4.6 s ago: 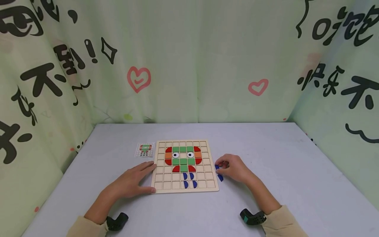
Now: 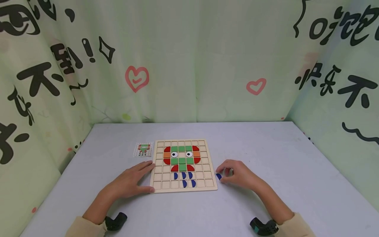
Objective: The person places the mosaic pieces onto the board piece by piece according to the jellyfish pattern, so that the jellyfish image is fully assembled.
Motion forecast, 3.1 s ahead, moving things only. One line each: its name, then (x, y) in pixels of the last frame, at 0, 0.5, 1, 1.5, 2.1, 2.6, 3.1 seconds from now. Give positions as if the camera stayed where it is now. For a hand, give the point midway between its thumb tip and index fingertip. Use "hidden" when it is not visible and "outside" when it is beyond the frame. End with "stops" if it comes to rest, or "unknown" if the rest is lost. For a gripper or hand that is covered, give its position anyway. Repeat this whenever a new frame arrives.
blue semicircle mosaic piece: (219, 176) (219, 177) (219, 176) (215, 174) (199, 176) (190, 178) (182, 181)
right hand: (223, 175) (223, 176) (222, 175) (218, 174) (203, 176) (193, 178) (186, 181)

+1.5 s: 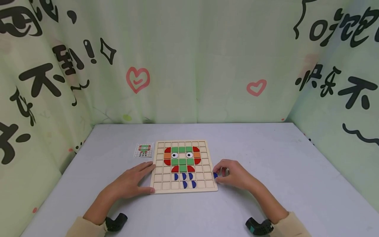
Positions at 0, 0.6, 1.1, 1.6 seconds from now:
blue semicircle mosaic piece: (216, 175) (200, 177) (190, 179) (183, 182)
right hand: (219, 175) (204, 177) (194, 179) (186, 182)

